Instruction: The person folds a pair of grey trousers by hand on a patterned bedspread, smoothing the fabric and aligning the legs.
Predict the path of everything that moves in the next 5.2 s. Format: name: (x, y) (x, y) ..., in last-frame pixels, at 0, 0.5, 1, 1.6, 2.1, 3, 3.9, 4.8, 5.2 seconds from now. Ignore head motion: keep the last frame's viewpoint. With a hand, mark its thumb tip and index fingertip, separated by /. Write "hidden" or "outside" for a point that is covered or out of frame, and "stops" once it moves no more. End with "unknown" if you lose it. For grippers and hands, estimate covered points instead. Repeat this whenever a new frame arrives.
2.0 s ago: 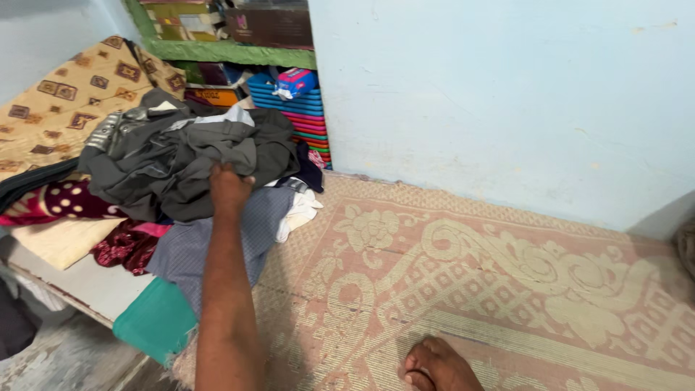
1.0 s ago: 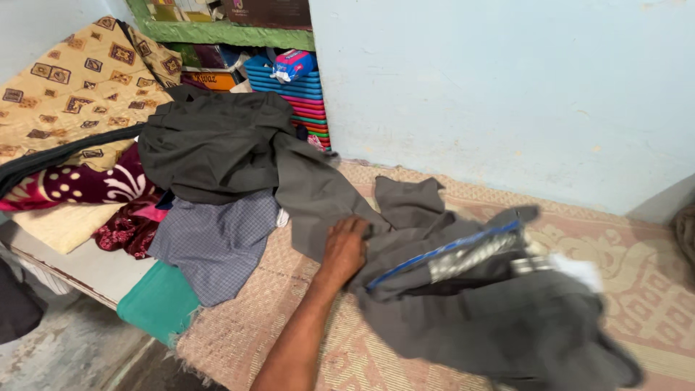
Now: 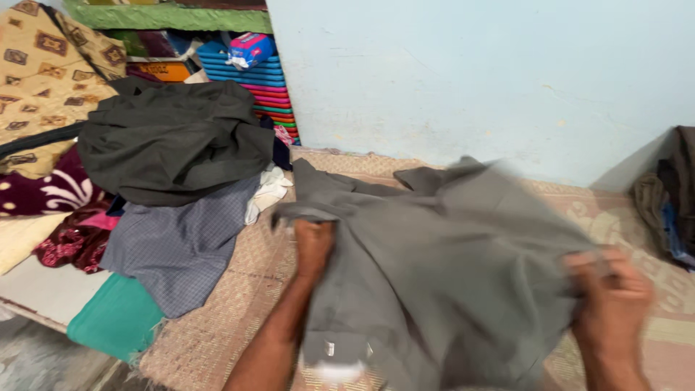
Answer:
grey trousers: (440, 272) (419, 282) (439, 284) (426, 283) (497, 261) (483, 268) (473, 268) (476, 262) (475, 261)
left hand: (347, 233)/(337, 212) (339, 245)/(342, 231) (332, 248)/(341, 238) (335, 263)/(321, 215) (403, 192)/(379, 142) (364, 225)/(357, 219) (361, 235)/(348, 197) (325, 222)/(317, 200) (341, 256)/(341, 224)
right hand: (569, 271)/(574, 266) (530, 266)/(562, 251) (621, 266)/(638, 256) (544, 280)/(560, 263) (679, 260)/outside (519, 291)/(519, 276) (508, 286)/(517, 312) (537, 276)/(548, 274) (482, 302)/(487, 284)

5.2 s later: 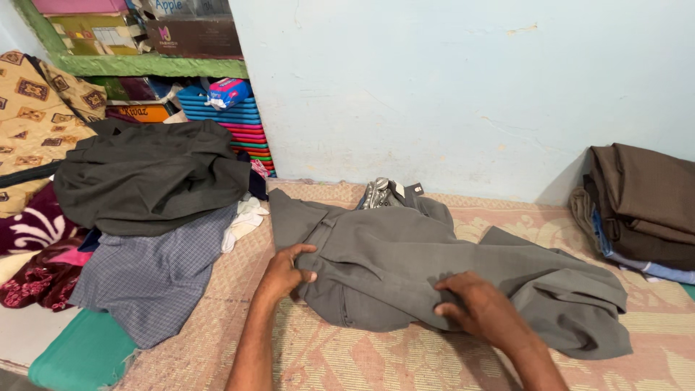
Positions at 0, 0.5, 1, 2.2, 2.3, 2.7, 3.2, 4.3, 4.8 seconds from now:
grey trousers: (434, 269) (435, 275) (432, 273) (447, 285) (451, 284) (456, 290) (493, 296) (450, 288) (442, 282)
left hand: (315, 277)/(314, 247) (310, 252)/(308, 235) (287, 240)/(287, 232) (305, 257)/(287, 244) (305, 257)/(272, 239) (377, 218)/(332, 200) (451, 185)/(438, 166) (257, 231)/(250, 230) (306, 209)/(305, 218)
right hand: (442, 304)/(445, 288) (421, 326)/(429, 318) (418, 324)/(426, 299) (496, 286)/(496, 286) (480, 304)/(484, 310) (469, 321)/(475, 326) (484, 294)/(484, 294) (478, 316)/(482, 317) (507, 266)/(510, 267)

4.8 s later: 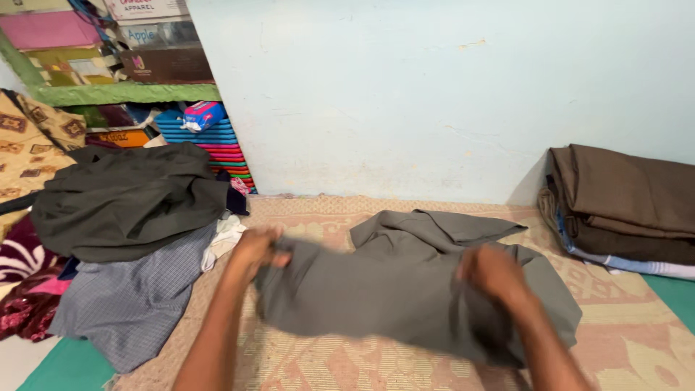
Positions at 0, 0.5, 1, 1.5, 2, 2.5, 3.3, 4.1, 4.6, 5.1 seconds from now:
grey trousers: (413, 288) (392, 216) (407, 294) (410, 282) (421, 280) (418, 284) (405, 291) (381, 284) (368, 286) (363, 287)
left hand: (279, 226)/(279, 234) (257, 220)/(258, 226) (236, 343)/(223, 344) (307, 261)/(287, 260) (339, 283)/(339, 275) (323, 253)/(316, 250) (300, 268)/(274, 257) (248, 265)/(236, 262) (333, 294)/(333, 281) (401, 374)/(397, 349)
right hand: (474, 269)/(478, 269) (489, 239)/(485, 237) (460, 366)/(455, 351) (365, 369)/(374, 354) (369, 356)/(378, 352) (367, 355)/(375, 349) (372, 377)/(367, 353) (369, 365)/(370, 357) (477, 268)/(481, 268) (523, 263)/(534, 257)

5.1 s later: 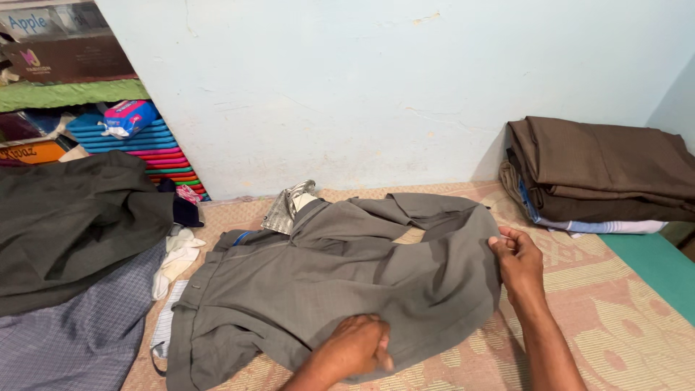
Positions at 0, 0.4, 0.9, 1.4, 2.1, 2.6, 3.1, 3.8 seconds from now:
grey trousers: (337, 288) (329, 276) (316, 274) (323, 268) (322, 273) (320, 273) (325, 275) (348, 270)
left hand: (387, 372)/(379, 347) (329, 313)/(330, 313) (229, 282)/(229, 281) (228, 283)/(229, 279) (192, 264)/(189, 265) (198, 266)/(192, 265) (202, 266)/(196, 260) (263, 310)/(266, 305)
right hand: (492, 241)/(500, 232) (509, 235)/(511, 237) (444, 267)/(455, 256) (508, 231)/(506, 226) (443, 265)/(456, 271) (443, 262)/(444, 248) (464, 250)/(461, 242) (598, 246)/(609, 238)

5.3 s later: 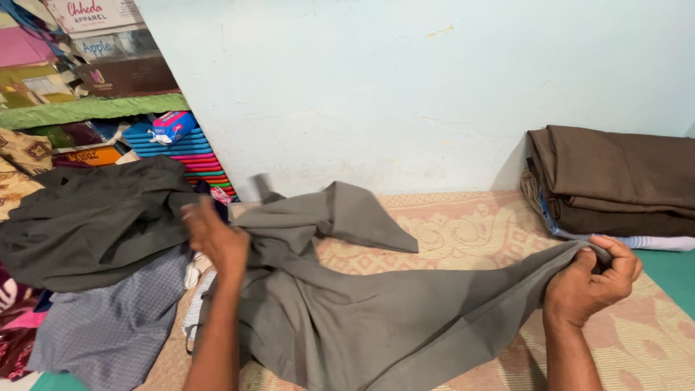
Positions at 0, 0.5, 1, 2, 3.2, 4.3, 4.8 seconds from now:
grey trousers: (353, 304) (368, 306) (357, 283) (365, 239) (374, 312) (366, 300) (372, 304)
left hand: (236, 225)/(221, 206) (332, 291)/(329, 275) (340, 322)/(341, 300) (261, 243)/(276, 219) (311, 272)/(313, 261) (411, 378)/(404, 361) (410, 386)/(413, 377)
right hand: (587, 257)/(587, 247) (590, 260)/(593, 248) (564, 246)/(562, 241) (580, 255)/(570, 247) (566, 282)/(577, 275) (566, 289)/(595, 287) (608, 299)/(609, 295)

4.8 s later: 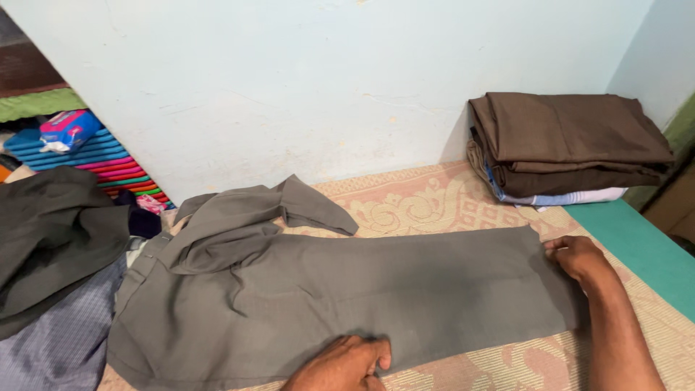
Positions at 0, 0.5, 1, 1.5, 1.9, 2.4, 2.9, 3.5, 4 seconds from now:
grey trousers: (331, 299) (331, 298) (340, 304) (347, 287) (340, 307) (352, 305) (346, 303) (347, 304) (339, 303)
left hand: (375, 380)/(377, 370) (386, 386)/(374, 378) (370, 371)/(377, 356) (183, 379)/(190, 347) outside/(175, 386) (304, 301)/(302, 292) (299, 263)/(288, 239) (300, 255)/(289, 238) (413, 327)/(422, 292)
right hand: (546, 254)/(547, 251) (541, 245)/(556, 244) (531, 257)/(556, 253) (536, 246)/(559, 250) (557, 229)/(572, 235) (359, 366)/(340, 329) outside (322, 385)/(311, 337) outside/(289, 371)

